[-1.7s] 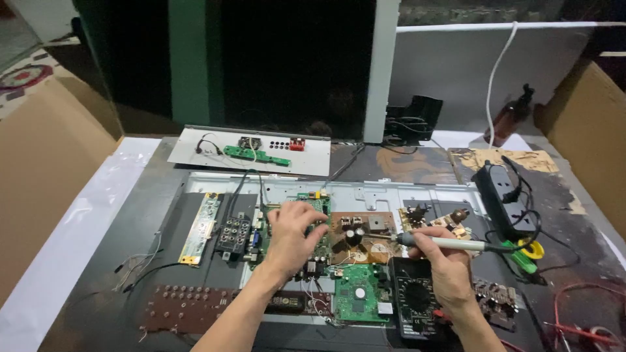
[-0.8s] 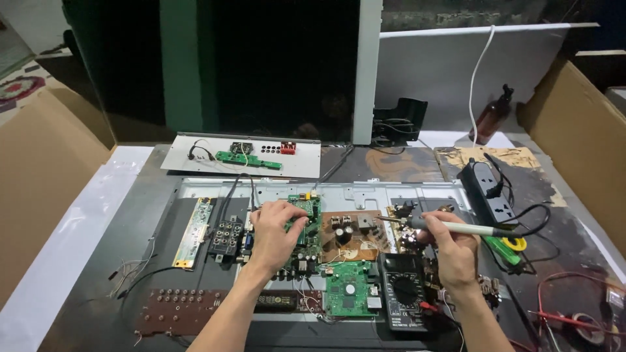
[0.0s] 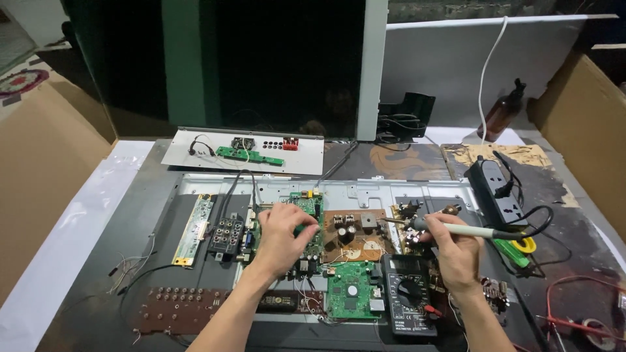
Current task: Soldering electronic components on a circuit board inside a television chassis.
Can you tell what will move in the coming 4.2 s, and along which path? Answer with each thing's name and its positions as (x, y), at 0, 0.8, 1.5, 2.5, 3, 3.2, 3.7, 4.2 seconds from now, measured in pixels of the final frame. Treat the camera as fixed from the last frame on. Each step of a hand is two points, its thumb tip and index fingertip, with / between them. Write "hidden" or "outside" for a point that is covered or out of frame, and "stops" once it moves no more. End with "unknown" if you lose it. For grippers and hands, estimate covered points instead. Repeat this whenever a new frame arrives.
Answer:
grey-handled soldering iron: (446, 228) (420, 241) (421, 240) (421, 240) (422, 240) (420, 241) (417, 250) (418, 247)
left hand: (319, 228)/(317, 227) (348, 271)/(335, 261) (344, 261)/(335, 257) (349, 260)/(339, 261) (357, 269)/(340, 259) (352, 267)/(338, 263) (345, 260)/(338, 261) (345, 260)/(335, 261)
right hand: (430, 221)/(425, 216) (403, 238)/(394, 238) (403, 237)/(396, 238) (403, 237)/(396, 238) (404, 236)/(398, 237) (404, 238)/(397, 238) (399, 249)/(394, 248) (403, 245)/(393, 248)

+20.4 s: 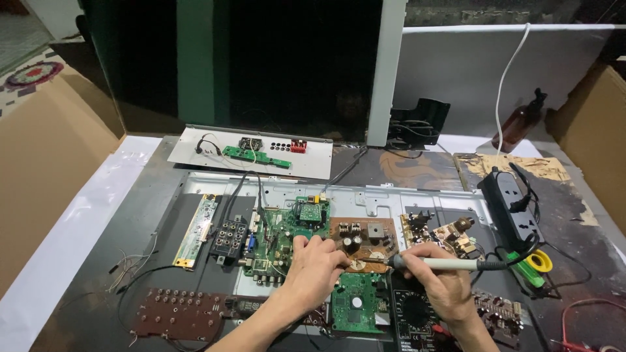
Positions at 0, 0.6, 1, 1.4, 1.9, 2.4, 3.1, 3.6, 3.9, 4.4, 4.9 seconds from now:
grey-handled soldering iron: (427, 263) (427, 260) (421, 268) (469, 247) (472, 247) (471, 247) (462, 248) (464, 250) (453, 253) (454, 252) (441, 253)
right hand: (408, 259)/(400, 261) (410, 257)/(401, 257) (398, 265)/(394, 264) (450, 236)/(446, 234) (452, 235)/(451, 236) (451, 234)/(450, 237) (441, 239)/(436, 240) (445, 239)/(439, 241) (434, 244)/(426, 252) (435, 243)/(429, 250) (421, 246)/(414, 249)

